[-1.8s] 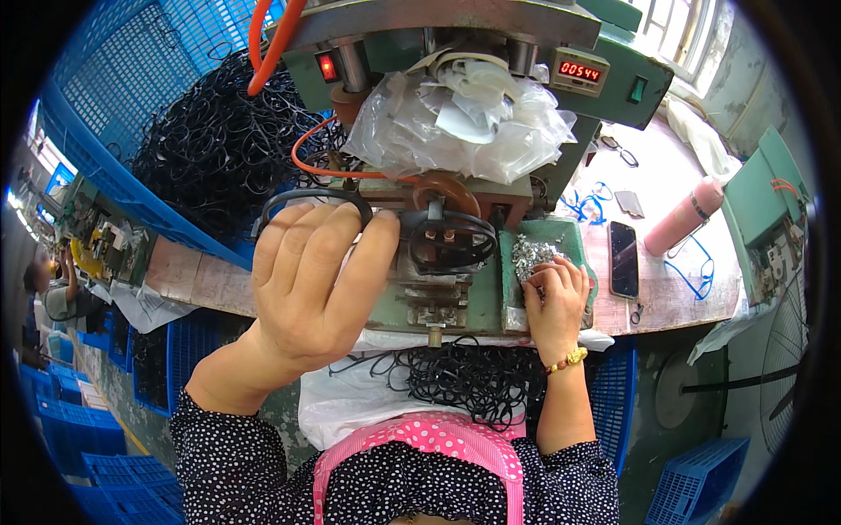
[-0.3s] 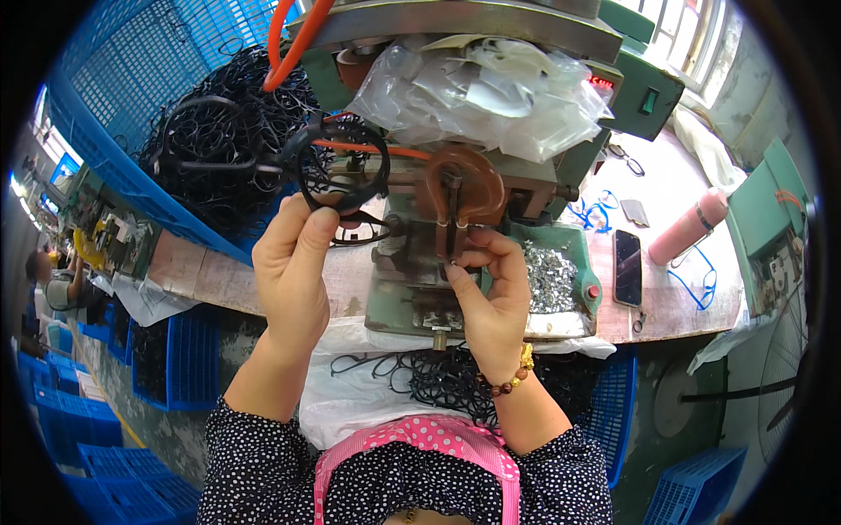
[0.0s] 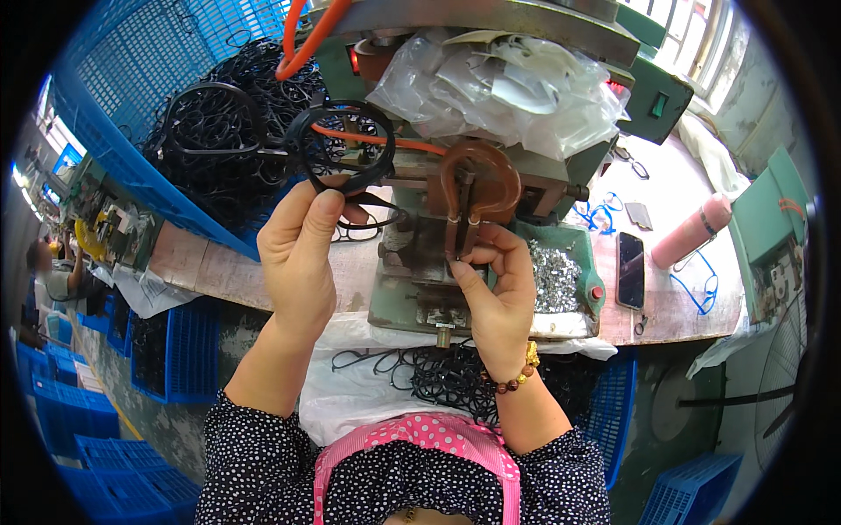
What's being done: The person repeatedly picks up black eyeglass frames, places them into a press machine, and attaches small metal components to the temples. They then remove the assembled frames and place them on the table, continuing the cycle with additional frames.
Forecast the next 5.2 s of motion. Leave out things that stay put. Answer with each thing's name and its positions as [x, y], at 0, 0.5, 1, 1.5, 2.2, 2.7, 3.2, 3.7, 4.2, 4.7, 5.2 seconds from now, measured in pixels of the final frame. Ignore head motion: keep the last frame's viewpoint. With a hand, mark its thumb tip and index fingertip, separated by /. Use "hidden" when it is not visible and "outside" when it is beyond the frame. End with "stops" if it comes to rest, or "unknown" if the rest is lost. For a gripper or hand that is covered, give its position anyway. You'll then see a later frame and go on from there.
two tangled black eyeglass frames: [300, 151] [381, 236] [406, 242] [418, 236] [447, 226] [447, 226] [447, 226] [447, 226] hidden hidden hidden
black eyeglass frame: hidden [336, 233] [336, 233] [336, 233] [345, 234] [340, 276] [305, 266] [302, 234] [350, 243] [357, 195] [359, 201]
small metal hinge: hidden hidden hidden hidden hidden [548, 285] [545, 288] [549, 270] [536, 258] [463, 264] [452, 259]
left hand: [333, 197]/[350, 177] [420, 281]/[430, 267] [449, 281]/[444, 276] [456, 281]/[453, 266] [341, 251]/[334, 236] [322, 286]/[335, 271] [308, 273]/[305, 268] [323, 261]/[323, 242] [335, 259]/[346, 240] [340, 207]/[351, 189] [343, 211]/[353, 190]
right hand: [455, 268]/[477, 231] [489, 267]/[503, 236] [569, 283]/[578, 267] [541, 297]/[542, 294] [554, 286]/[559, 283] [552, 294]/[552, 285] [549, 296]/[554, 290] [552, 283]/[555, 270] [546, 281]/[545, 270] [465, 272]/[476, 246] [460, 267]/[487, 226]

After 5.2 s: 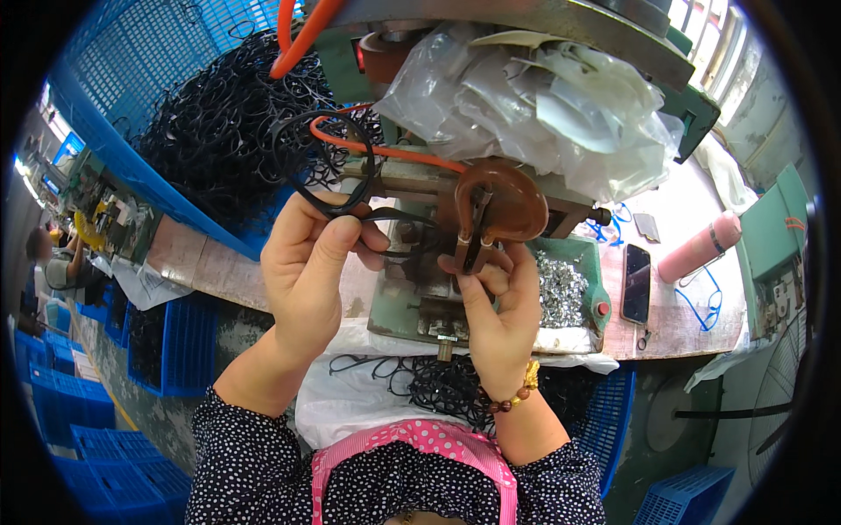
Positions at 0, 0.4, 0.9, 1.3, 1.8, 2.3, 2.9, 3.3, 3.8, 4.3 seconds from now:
black eyeglass frame: [361, 210] [365, 205] [461, 256] [484, 271] [487, 280] [505, 273] [505, 273] [505, 273] hidden hidden
black eyeglass frame: hidden hidden hidden hidden hidden [341, 189] [342, 217] [332, 252] [328, 259] [354, 234]
small metal hinge: hidden hidden hidden hidden hidden hidden hidden hidden [551, 292] [492, 273]
left hand: [344, 224]/[355, 199] [345, 217]/[355, 199] [440, 282]/[446, 265] [454, 299]/[457, 282] [459, 300]/[464, 285] [337, 203]/[330, 200] [331, 219]/[323, 204] [319, 258]/[329, 244] [313, 269]/[325, 255] [332, 246]/[348, 219]
right hand: [465, 280]/[496, 238] [465, 282]/[496, 238] [525, 291]/[535, 253] [599, 303]/[610, 279] [548, 314]/[557, 304] [557, 298]/[559, 295] [565, 299]/[566, 295] [565, 303]/[567, 297] [550, 299]/[554, 295] [496, 287]/[498, 281]

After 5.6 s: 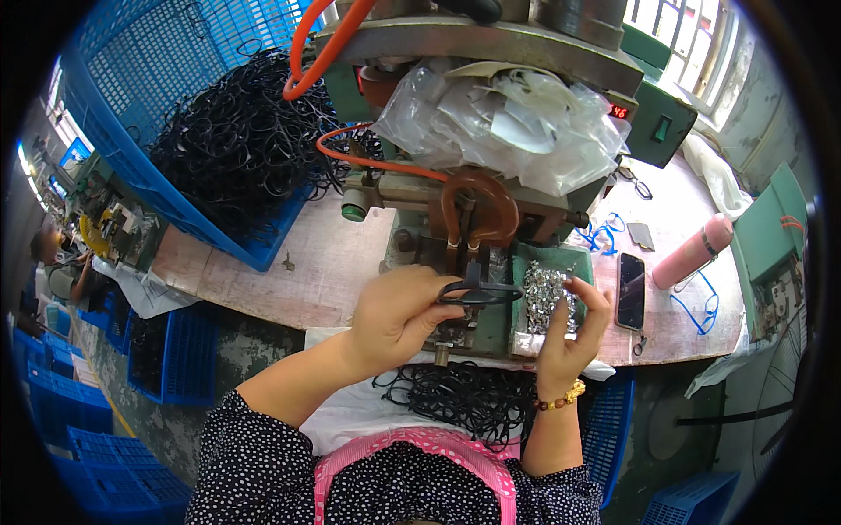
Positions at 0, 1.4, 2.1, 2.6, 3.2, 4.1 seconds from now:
black eyeglass frame: [473, 291] [502, 279] [502, 279] hidden hidden hidden
black eyeglass frame: hidden hidden [287, 241] [314, 248] [352, 289] [426, 282]
left hand: [458, 308]/[466, 285] [284, 182]/[282, 185] [279, 220]/[278, 218] [298, 237]/[306, 218] [328, 290]/[348, 272] [401, 288]/[415, 278]
right hand: [561, 302]/[571, 284] [555, 304]/[555, 296] [555, 307]/[552, 298] [556, 308]/[551, 299] [476, 295]/[494, 265] [467, 288]/[489, 251]

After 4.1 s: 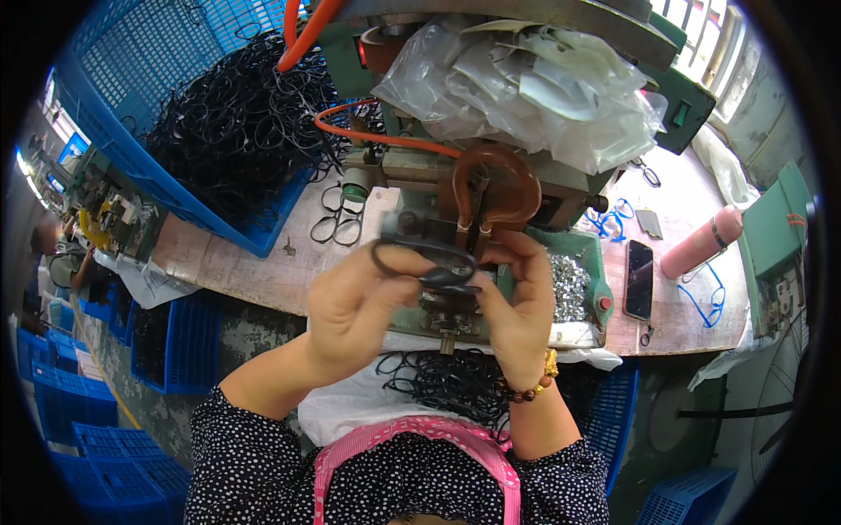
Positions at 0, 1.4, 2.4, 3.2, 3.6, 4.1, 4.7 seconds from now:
black eyeglass frame: [431, 266] [497, 265] [497, 265] hidden hidden hidden hidden
black eyeglass frame: [350, 220] [350, 220] [338, 257] [333, 245] [336, 227] [361, 196] [483, 255]
small metal hinge: hidden hidden hidden [543, 277] [491, 265] [457, 267] hidden
left hand: [406, 274]/[422, 264] [385, 254]/[384, 236] [342, 262]/[349, 267] [324, 252]/[348, 241] [310, 226]/[332, 214] [343, 200]/[357, 184] [458, 280]/[461, 267]
right hand: [475, 274]/[498, 235] [566, 284]/[568, 284] [568, 288]/[567, 277] [551, 286]/[553, 277] [493, 276]/[503, 256] [465, 277]/[499, 232] [517, 281]/[525, 249]

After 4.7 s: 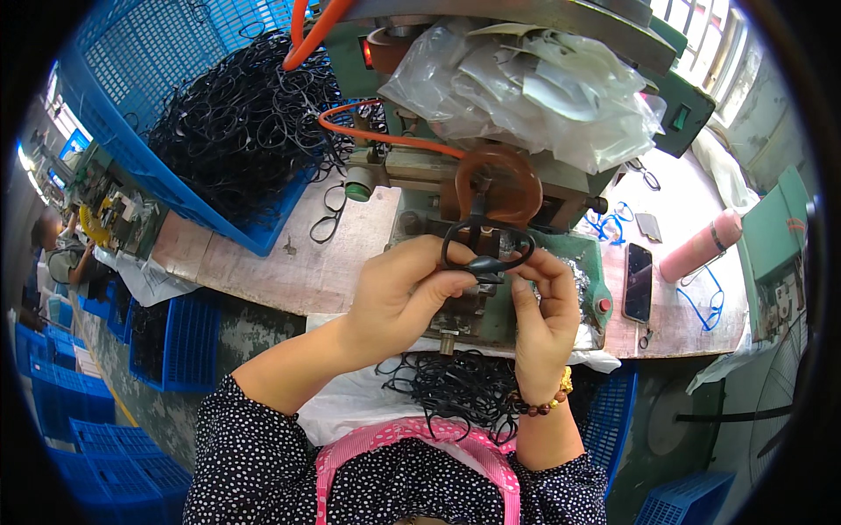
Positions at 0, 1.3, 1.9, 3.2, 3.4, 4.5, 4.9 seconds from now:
black eyeglass frame: [328, 214] [332, 209] [319, 232] [333, 244] [337, 247] [323, 233] [322, 235]
small metal hinge: hidden hidden hidden hidden hidden [549, 276] [513, 281]
left hand: [459, 280]/[462, 267] [333, 220]/[318, 203] [337, 250]/[324, 234] [320, 258]/[323, 241] [323, 259]/[327, 243] [320, 255]/[320, 226] [309, 260]/[318, 227]
right hand: [517, 282]/[525, 251] [561, 290]/[565, 288] [562, 291]/[560, 282] [564, 295]/[561, 285] [563, 294]/[561, 285] [551, 291]/[551, 280] [518, 295]/[517, 282]

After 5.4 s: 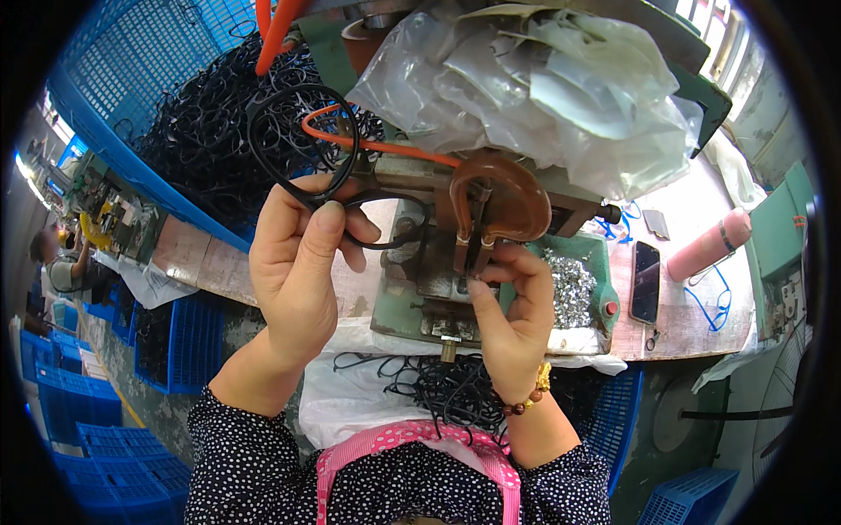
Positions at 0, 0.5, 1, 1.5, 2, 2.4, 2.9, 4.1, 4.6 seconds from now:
black eyeglass frame: [344, 194] [350, 243] [504, 272] [497, 283] [506, 275] [506, 275] [506, 275] hidden hidden
black eyeglass frame: hidden hidden hidden hidden hidden hidden hidden [345, 200] [327, 241]
left hand: [327, 213]/[336, 176] [352, 269]/[355, 235] [462, 298]/[466, 279] [462, 303]/[464, 283] [352, 253]/[347, 226] [276, 208]/[269, 185] [297, 159]/[309, 125] [339, 221]/[343, 182] [337, 261]/[332, 230]
right hand: [474, 289]/[497, 253] [467, 284]/[498, 240] [536, 293]/[548, 265] [563, 314]/[570, 296] [569, 291]/[570, 288] [568, 294]/[570, 287] [566, 294]/[566, 287] [568, 294]/[570, 285] [573, 293]/[573, 284]

